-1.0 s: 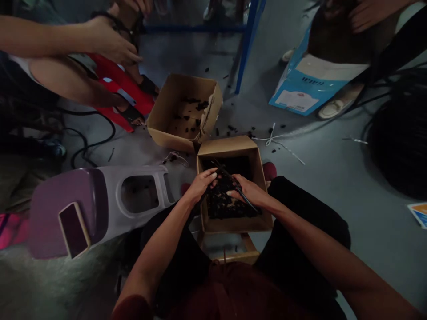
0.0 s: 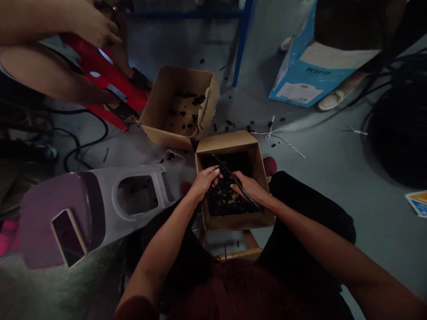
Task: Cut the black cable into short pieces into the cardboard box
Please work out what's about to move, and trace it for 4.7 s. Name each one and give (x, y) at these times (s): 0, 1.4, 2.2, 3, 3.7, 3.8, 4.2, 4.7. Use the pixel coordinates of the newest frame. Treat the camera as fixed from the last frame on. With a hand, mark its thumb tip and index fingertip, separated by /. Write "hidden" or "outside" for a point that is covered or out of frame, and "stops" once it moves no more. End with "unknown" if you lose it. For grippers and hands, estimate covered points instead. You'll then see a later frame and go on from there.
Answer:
large black scissors: (236, 181) (235, 186) (241, 167) (254, 154) (232, 179) stops
black cable: (217, 170) (208, 198) (219, 200) (231, 180) (203, 163) (204, 164) (213, 164) (215, 167)
left hand: (221, 170)/(222, 168) (223, 178)/(223, 182) (234, 184)/(231, 187) (232, 182)/(235, 176) (205, 163)/(207, 160) (208, 164)/(209, 161) (213, 168)/(216, 162) (215, 170)/(217, 165)
right hand: (233, 185)/(230, 178) (236, 190)/(235, 187) (234, 176)/(236, 169) (242, 160)/(246, 152) (226, 186)/(228, 181) (224, 188)/(227, 182) (225, 186)/(227, 178) (226, 184)/(226, 176)

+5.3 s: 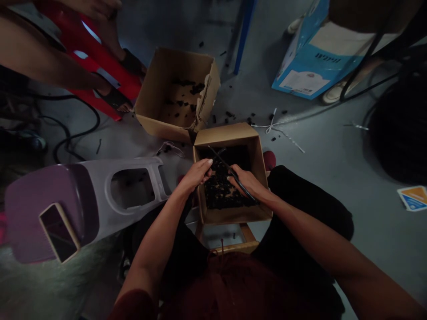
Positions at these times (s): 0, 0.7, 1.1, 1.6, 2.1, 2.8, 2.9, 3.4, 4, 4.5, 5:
large black scissors: (232, 173) (232, 174) (234, 175) (233, 175) (233, 179) (246, 154) (246, 154) (256, 148) (269, 140) (243, 164) (234, 176)
black cable: (212, 162) (213, 161) (214, 163) (213, 163) (213, 167) (224, 165) (226, 168) (240, 172) (235, 167) (208, 161) (204, 158)
left hand: (214, 161)/(214, 168) (214, 162)/(213, 168) (214, 166)/(215, 170) (214, 166)/(214, 173) (212, 167)/(211, 177) (228, 170)/(229, 166) (232, 172)/(232, 167) (248, 172)/(245, 174) (241, 167)/(243, 162) (207, 166)/(211, 157) (202, 164)/(206, 156)
right hand: (230, 178)/(229, 175) (229, 179)/(228, 175) (228, 180)/(227, 177) (229, 179)/(230, 177) (231, 183)/(232, 182) (235, 161)/(237, 156) (235, 162)/(237, 156) unknown

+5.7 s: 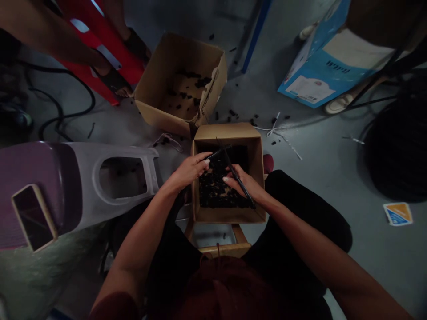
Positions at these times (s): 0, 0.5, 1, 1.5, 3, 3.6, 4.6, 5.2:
large black scissors: (235, 173) (236, 174) (237, 175) (234, 173) (261, 151) (247, 160) (231, 176) (232, 178)
black cable: (211, 156) (213, 155) (214, 155) (213, 156) (215, 181) (201, 143) (210, 159) (212, 162)
left hand: (210, 162)/(215, 155) (214, 159)/(217, 159) (213, 158)/(217, 162) (213, 158)/(215, 162) (230, 173)/(233, 167) (202, 147)/(206, 145) (211, 162)/(215, 159) (210, 166)/(214, 170)
right hand: (224, 179)/(226, 170) (227, 176)/(228, 170) (230, 177)/(229, 175) (229, 177)/(229, 177) (244, 155)/(251, 148) (237, 161)/(238, 160) (222, 182)/(224, 176) (225, 181)/(227, 181)

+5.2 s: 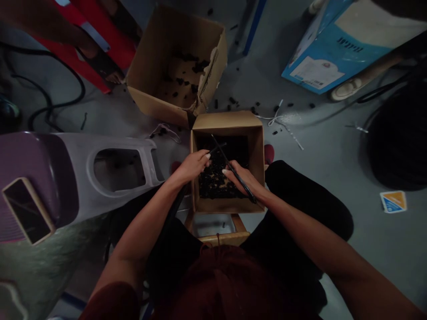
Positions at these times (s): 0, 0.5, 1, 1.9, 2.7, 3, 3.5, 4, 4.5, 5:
large black scissors: (232, 169) (231, 170) (232, 170) (264, 140) (267, 134) (241, 153) (236, 162) (236, 159) (236, 161) (236, 164)
black cable: (211, 152) (209, 153) (208, 154) (215, 178) (219, 171) (212, 141) (209, 142) (210, 145) (211, 145) (212, 148)
left hand: (209, 156)/(213, 161) (208, 157)/(210, 164) (206, 159)/(209, 162) (235, 164)/(237, 165) (232, 158)/(235, 158) (214, 145)/(220, 143) (211, 144)/(218, 145) (214, 145)/(219, 147) (217, 147)/(218, 154) (215, 150)/(212, 161)
right hand: (225, 171)/(227, 172) (224, 173)/(227, 173) (225, 173)/(227, 175) (246, 146)/(251, 139) (250, 141)/(254, 134) (231, 159)/(234, 155) (226, 167)/(228, 163) stops

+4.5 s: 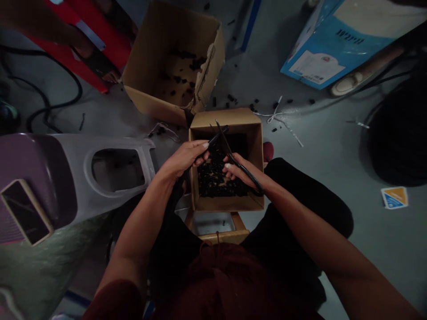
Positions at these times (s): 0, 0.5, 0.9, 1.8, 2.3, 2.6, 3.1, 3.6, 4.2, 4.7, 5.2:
large black scissors: (234, 159) (233, 162) (233, 163) (232, 170) (242, 151) (248, 145) (278, 130) (264, 136) (235, 159) stops
black cable: (207, 143) (208, 147) (206, 148) (205, 154) (220, 157) (222, 162) (220, 175) (216, 148) (205, 139) (206, 140) (208, 143)
left hand: (213, 145)/(214, 153) (211, 149)/(208, 159) (210, 150)/(206, 160) (205, 154)/(206, 163) (218, 161)/(220, 161) (227, 166)/(230, 161) (236, 163)/(241, 163) (220, 152)/(225, 140) (207, 144)/(211, 146) (210, 142)/(212, 148) (211, 147)/(214, 151)
right hand: (225, 166)/(224, 162) (224, 167)/(223, 162) (225, 168)/(226, 168) (227, 174)/(227, 175) (231, 156)/(234, 155) (234, 154)/(238, 147) (256, 138)/(264, 129) (249, 139)/(253, 137) (226, 165)/(227, 162) stops

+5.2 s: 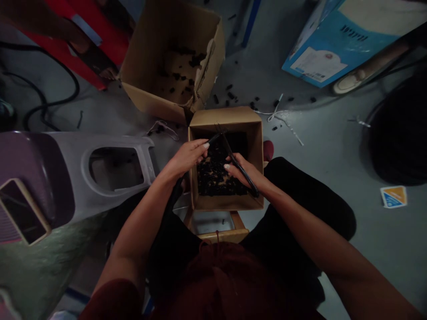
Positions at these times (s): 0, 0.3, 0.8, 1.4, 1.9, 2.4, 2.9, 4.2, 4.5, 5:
black cable: (207, 142) (207, 143) (201, 156) (209, 146) (208, 150) (198, 168) (209, 151) (206, 150) (197, 168) (197, 168)
left hand: (210, 146)/(213, 150) (210, 146)/(213, 151) (211, 141)/(214, 149) (213, 148)/(211, 157) (209, 155)/(209, 161) (216, 148)/(215, 154) (214, 153)/(210, 164) (211, 152)/(209, 154) (212, 149)/(212, 154) (213, 149)/(216, 154)
right hand: (225, 167)/(226, 160) (225, 166)/(226, 161) (229, 167)/(228, 162) (226, 170)/(225, 163) (224, 172)/(224, 169) (231, 170)/(227, 164) stops

